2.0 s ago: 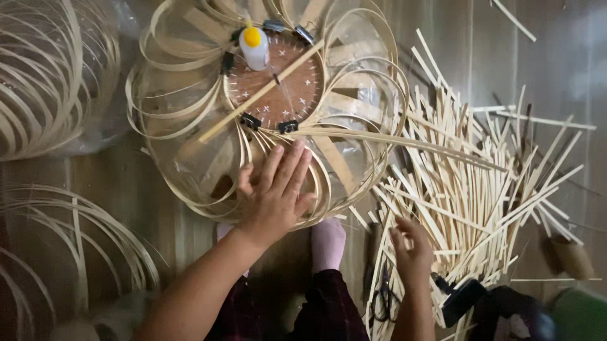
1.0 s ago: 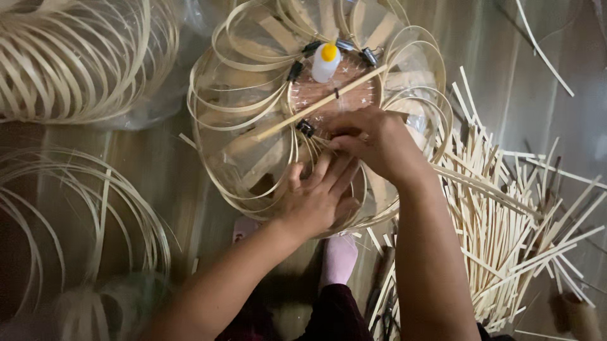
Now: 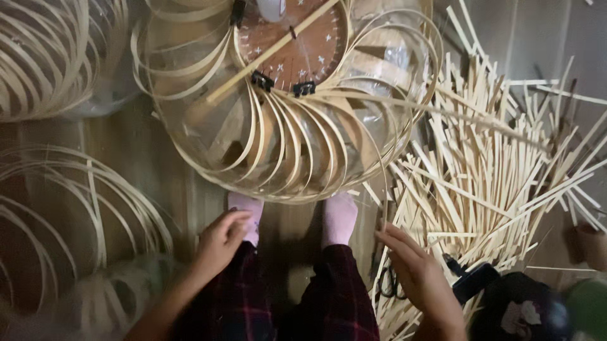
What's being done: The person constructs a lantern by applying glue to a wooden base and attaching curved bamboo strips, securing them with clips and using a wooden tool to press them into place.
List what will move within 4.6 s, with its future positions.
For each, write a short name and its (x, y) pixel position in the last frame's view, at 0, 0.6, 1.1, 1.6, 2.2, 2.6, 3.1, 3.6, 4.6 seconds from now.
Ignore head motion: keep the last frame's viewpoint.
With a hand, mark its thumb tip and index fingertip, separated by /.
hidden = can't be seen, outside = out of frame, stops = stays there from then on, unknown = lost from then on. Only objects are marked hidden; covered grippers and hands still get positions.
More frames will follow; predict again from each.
round bamboo lantern frame: (287, 66) (295, 79) (303, 92) (308, 79) stops
wooden-handled knife: (379, 242) (394, 228) (431, 264) (371, 266) (337, 228) (294, 308) (291, 292) (283, 293) (390, 212)
left hand: (246, 226)/(248, 215) (272, 221)/(284, 198) (274, 215)/(286, 191) (268, 210)/(287, 191) (281, 225)/(295, 195) (340, 267)/(354, 251) (328, 253)/(341, 237) (316, 242)/(327, 228) (340, 266)/(343, 214)
right hand: (390, 258)/(381, 236) (380, 237)/(393, 234) (399, 249)/(403, 241) (338, 237)/(348, 229) (312, 215)/(317, 204) (384, 179)/(381, 162) (376, 201)/(371, 195) (339, 191)/(345, 192) (363, 203)/(360, 194)

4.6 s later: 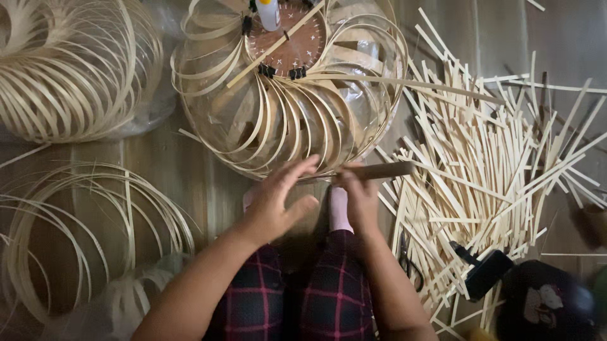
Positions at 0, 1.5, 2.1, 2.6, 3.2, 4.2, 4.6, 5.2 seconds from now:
round bamboo lantern frame: (289, 68) (289, 68) (289, 68) (289, 68) (289, 68) (289, 73) (293, 74) (267, 75)
wooden-handled knife: (365, 172) (304, 196) (293, 198) (288, 197) (290, 204) (412, 114) (408, 65) (374, 94)
left hand: (320, 204)/(320, 164) (339, 198)/(348, 187) (326, 194)/(334, 184) (318, 187)/(325, 179) (322, 194)/(330, 185) (294, 192)/(276, 153) (302, 202)/(283, 152) (243, 151)/(215, 133)
right hand: (347, 177)/(344, 170) (352, 162)/(354, 155) (454, 107)/(467, 88) (351, 171)/(353, 170) (345, 167)/(348, 164) (400, 125)/(399, 120) (398, 80)/(403, 78) (361, 104)/(371, 93)

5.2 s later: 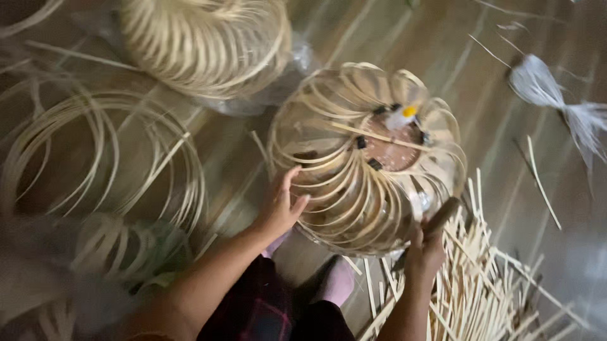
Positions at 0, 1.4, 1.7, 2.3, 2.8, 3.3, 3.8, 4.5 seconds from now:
round bamboo lantern frame: (368, 158) (360, 156) (368, 153) (381, 150) (386, 158) (365, 164) (386, 174) (373, 178)
wooden-handled knife: (434, 224) (409, 224) (418, 216) (443, 206) (470, 220) (497, 300) (492, 305) (492, 305)
left hand: (308, 197)/(297, 170) (274, 142)/(276, 134) (275, 144)/(278, 136) (276, 137)/(276, 133) (268, 148)/(265, 137) (253, 195)/(256, 195) (266, 196)/(269, 197) (244, 156)/(248, 159)
right hand: (418, 223)/(427, 218) (416, 223)/(425, 233) (418, 223)/(426, 230) (416, 227)/(425, 231) (413, 243)/(419, 237) (400, 300)/(399, 302) (401, 280)/(399, 279) (365, 307)/(360, 301)

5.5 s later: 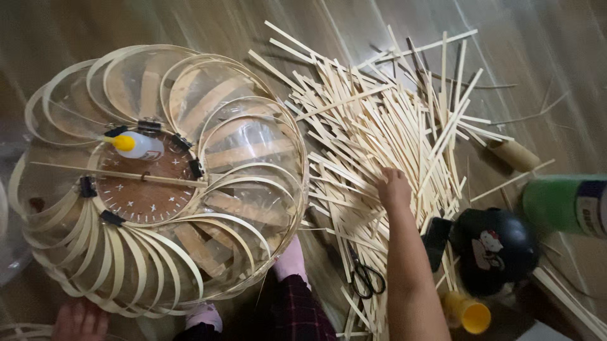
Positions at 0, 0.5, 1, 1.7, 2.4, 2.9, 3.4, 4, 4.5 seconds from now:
round bamboo lantern frame: (159, 182) (168, 178) (162, 193) (162, 193) (162, 193) (160, 174) (174, 162) stops
small bunch of flat bamboo strips: (391, 161) (393, 164) (438, 176) (313, 269) (282, 280) (257, 218) (207, 242) (214, 237) (220, 225)
left hand: (115, 290)/(124, 273) (48, 312)/(68, 293) (53, 304)/(41, 297) (264, 302)/(266, 263) (243, 275)/(255, 262) (161, 255)/(141, 232) (173, 253)/(144, 220) (177, 250)/(155, 214) (179, 254)/(155, 215)
right hand: (380, 179)/(385, 170) (384, 181)/(389, 182) (424, 209)/(421, 205) (361, 299)/(351, 300) (316, 296)/(306, 280) (272, 243)/(271, 232) (240, 234)/(229, 225) (238, 234)/(229, 224) (260, 221)/(251, 209)

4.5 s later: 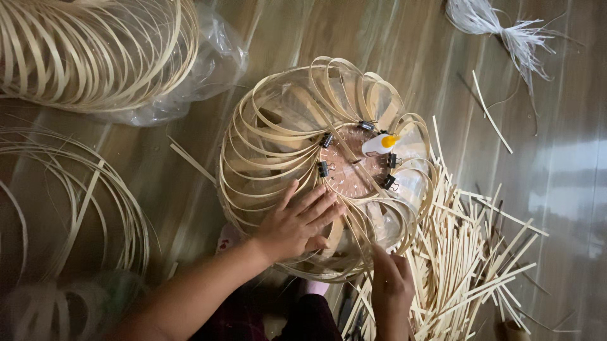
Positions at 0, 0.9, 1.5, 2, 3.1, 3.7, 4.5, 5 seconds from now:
glue bottle with yellow cap: (380, 145) (380, 145) (380, 145) (395, 152) (354, 229) (361, 234) (354, 227) (402, 215)
left hand: (330, 241)/(342, 206) (329, 241)/(340, 205) (334, 242)/(341, 201) (335, 238)/(342, 202) (337, 234)/(340, 205) stops
right hand: (376, 258)/(377, 246) (367, 249)/(366, 236) (375, 226)/(383, 215) (384, 150)/(400, 141) (342, 231)/(364, 218) (350, 235)/(372, 224) (344, 231)/(366, 218) (386, 222)/(399, 206)

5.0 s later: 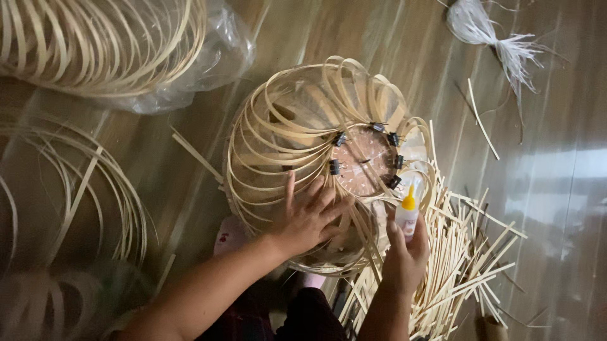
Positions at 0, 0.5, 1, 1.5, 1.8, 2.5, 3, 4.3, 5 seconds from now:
glue bottle with yellow cap: (406, 217) (383, 146) (375, 138) stops
wooden-handled knife: (346, 301) (346, 301) (346, 301) (346, 301) (346, 301) (346, 301) (346, 301) (330, 291) (343, 328)
small bunch of flat bamboo strips: (370, 244) (362, 233) (365, 238) (370, 249) (368, 245) (369, 243) (374, 244) (421, 268) (421, 268)
black binder clip: (395, 182) (394, 183) (393, 183) (356, 185) (344, 184) (343, 185) (350, 187) stops
right hand: (390, 223)/(402, 208) (369, 150)/(392, 138) (388, 185)/(403, 193) (364, 187)/(369, 182) (349, 187)/(351, 180) (348, 184)/(349, 175) (391, 236)/(394, 221) (328, 297)/(339, 294) (349, 333)/(347, 331)

